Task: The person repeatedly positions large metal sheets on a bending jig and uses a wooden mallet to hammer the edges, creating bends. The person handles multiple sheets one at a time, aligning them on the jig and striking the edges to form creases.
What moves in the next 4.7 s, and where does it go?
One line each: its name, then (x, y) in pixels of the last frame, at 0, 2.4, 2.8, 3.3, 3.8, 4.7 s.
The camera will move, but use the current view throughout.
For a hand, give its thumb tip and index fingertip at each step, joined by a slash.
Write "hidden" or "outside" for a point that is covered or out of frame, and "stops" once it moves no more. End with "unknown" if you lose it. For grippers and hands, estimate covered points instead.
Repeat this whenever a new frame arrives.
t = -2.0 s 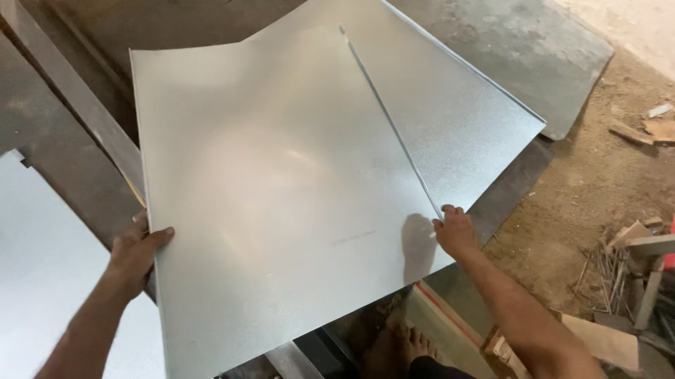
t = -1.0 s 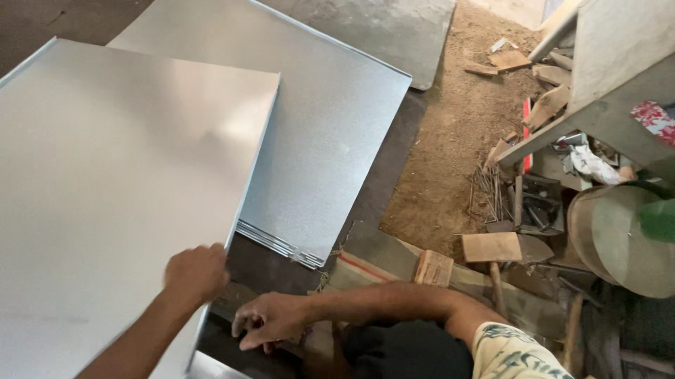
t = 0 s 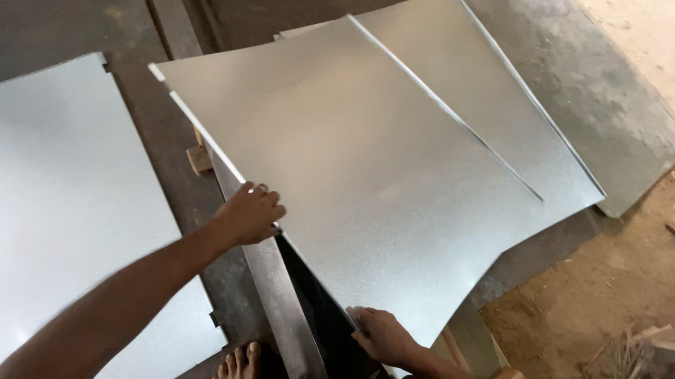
galvanized metal sheet with folded edges: (353, 174) hidden (378, 154) (371, 142) (369, 141) (365, 143)
wooden mallet with block head: hidden (566, 320) (356, 105) (255, 31) (246, 32) (255, 53)
right hand: (355, 335)/(351, 321) (548, 369)/(561, 378) (391, 167)/(393, 179) (265, 78)/(269, 90) (264, 80)/(269, 90) (282, 107)/(288, 116)

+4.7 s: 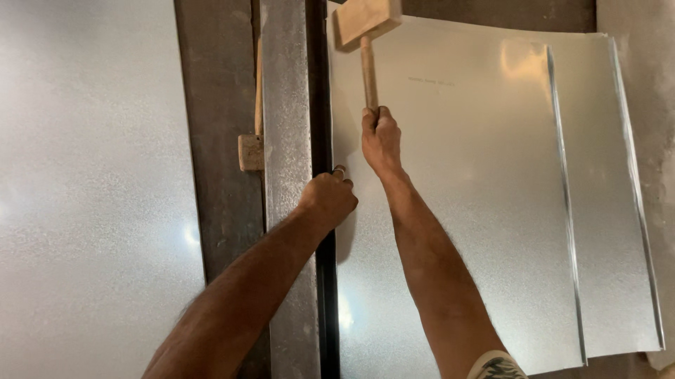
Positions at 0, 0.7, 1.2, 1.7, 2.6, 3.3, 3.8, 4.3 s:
galvanized metal sheet with folded edges: (454, 200) (445, 195) (441, 198) (442, 200) (453, 219) (463, 238) (465, 252) (464, 263)
wooden mallet with block head: (366, 28) (377, 65) (378, 93) (368, 115) (369, 156) (389, 180) (378, 218) (394, 246)
left hand: (329, 211)/(334, 205) (326, 209)/(333, 203) (325, 207)/(331, 199) (327, 207)/(331, 201) (330, 275)/(333, 271) (335, 295)/(339, 289) (340, 343)/(343, 341) (338, 347)/(338, 340)
right hand: (368, 108)/(369, 120) (367, 150)/(365, 162) (370, 179)/(366, 189) (373, 198)/(369, 211) (372, 244)/(370, 250) (381, 268)/(377, 275) (376, 304)/(375, 306) (381, 336)/(381, 333)

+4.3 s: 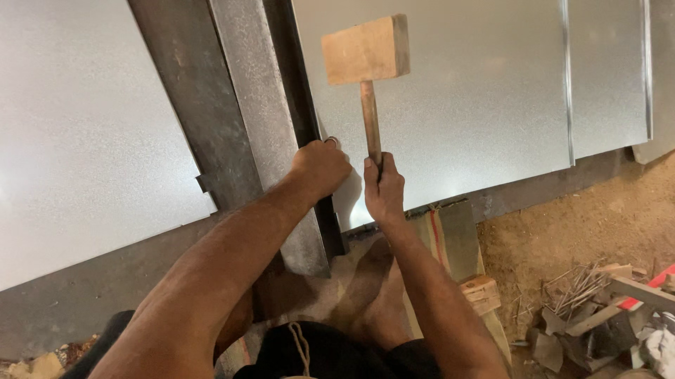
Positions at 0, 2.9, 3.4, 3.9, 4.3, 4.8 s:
galvanized metal sheet with folded edges: (443, 63) hidden hidden (407, 137) (403, 27) (389, 17)
wooden mallet with block head: (366, 61) (376, 219) (400, 219) (379, 215) (494, 274) (492, 269)
right hand: (365, 158)/(367, 162) (376, 290)/(387, 278) (386, 290)/(405, 270) (395, 285)/(399, 286) (490, 318)/(504, 321) (432, 202)/(418, 199)

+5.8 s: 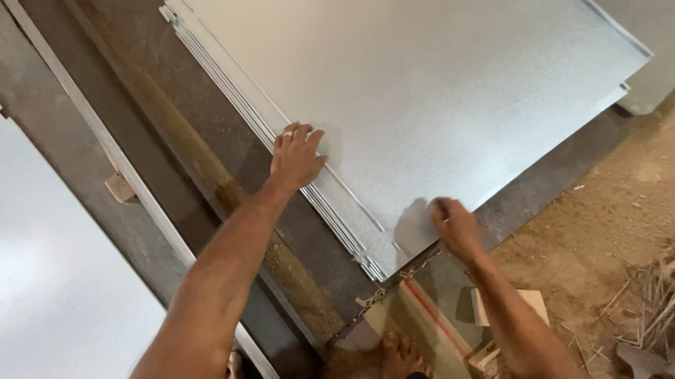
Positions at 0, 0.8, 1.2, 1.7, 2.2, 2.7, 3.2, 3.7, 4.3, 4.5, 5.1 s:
galvanized metal sheet with folded edges: (406, 74) (425, 90) (393, 62) stops
galvanized metal sheet with notched corners: (58, 279) (58, 279) (58, 279) (87, 287) (69, 299) (130, 268) (144, 253) (131, 254) (161, 249) (83, 333) (164, 311)
wooden mallet with block head: (517, 311) (517, 311) (517, 311) (517, 311) (517, 311) (517, 311) (517, 311) (517, 311) (504, 303) (490, 315) outside
left hand: (324, 160)/(319, 133) (290, 218)/(304, 201) (150, 373)/(154, 361) outside outside outside outside outside outside outside (271, 325)/(281, 324)
right hand: (435, 210)/(444, 201) (407, 284)/(411, 265) (458, 280)/(460, 268) (235, 289)/(238, 283) (146, 303)/(151, 292) (222, 307)/(231, 285) (263, 277)/(271, 263) (281, 266)/(294, 253) (500, 316)/(526, 305) (494, 302)/(505, 310) (384, 378)/outside

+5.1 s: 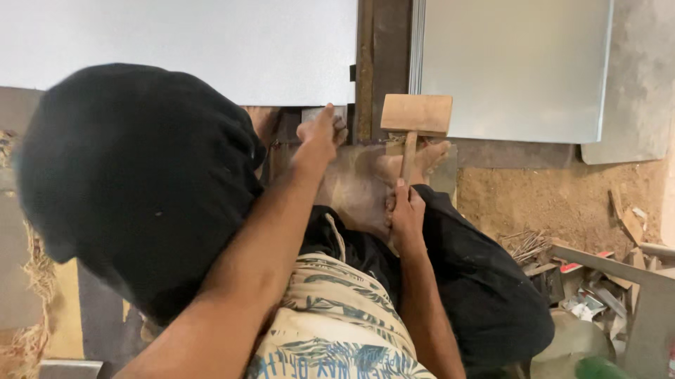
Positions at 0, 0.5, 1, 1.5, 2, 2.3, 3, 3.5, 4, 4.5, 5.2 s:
galvanized metal sheet with notched corners: (179, 37) (201, 61) (210, 68) (214, 62) (217, 50) (211, 41) (215, 15) outside outside outside outside
wooden mallet with block head: (416, 121) (407, 120) (406, 112) (403, 94) (455, 101) (446, 96) (409, 105) (509, 104) outside outside outside
left hand: (336, 100)/(340, 108) (342, 105)/(337, 111) (342, 110)/(340, 117) (341, 109)/(339, 116) (339, 109)/(338, 116) (339, 107)/(336, 116) (340, 105)/(338, 112) (351, 93)/(343, 108) unknown
right hand: (402, 181)/(394, 196) (393, 187)/(388, 200) (395, 185)/(392, 196) (392, 176)/(400, 171) (402, 175)/(397, 176) (403, 168)/(392, 177) (391, 166)/(381, 179) (426, 157)/(419, 160) (454, 29)/(458, 33) (376, 68)/(377, 76) outside

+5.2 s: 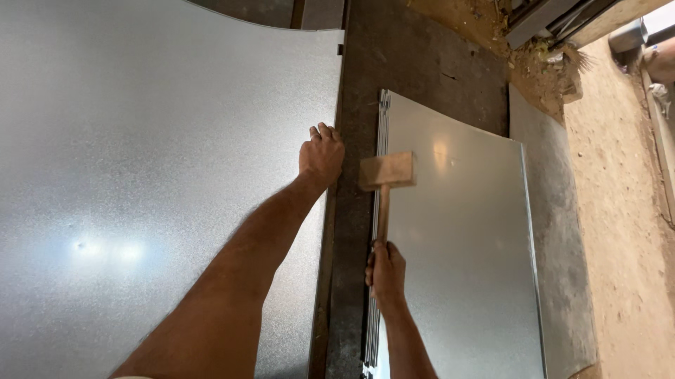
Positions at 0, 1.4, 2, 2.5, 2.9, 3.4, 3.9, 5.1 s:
galvanized metal sheet with notched corners: (148, 200) (166, 162) (169, 159) (170, 167) (166, 165) (154, 170) (143, 186) (207, 268)
wooden mallet with block head: (386, 177) (406, 14) (366, 43) (406, 23) (371, 50) (409, 88) (399, 129) (337, 298)
left hand: (332, 154)/(328, 125) (332, 159)/(327, 128) (329, 162)/(327, 130) (329, 161)/(326, 129) (331, 162)/(328, 123) (306, 215)/(315, 153) (305, 212)/(314, 151) (301, 212)/(313, 175)
right hand: (377, 242)/(368, 250) (380, 80)/(378, 86) (372, 89)/(361, 103) (378, 100)/(384, 101) (370, 124)/(372, 132) (370, 163)/(371, 172) (371, 218)/(366, 226) outside

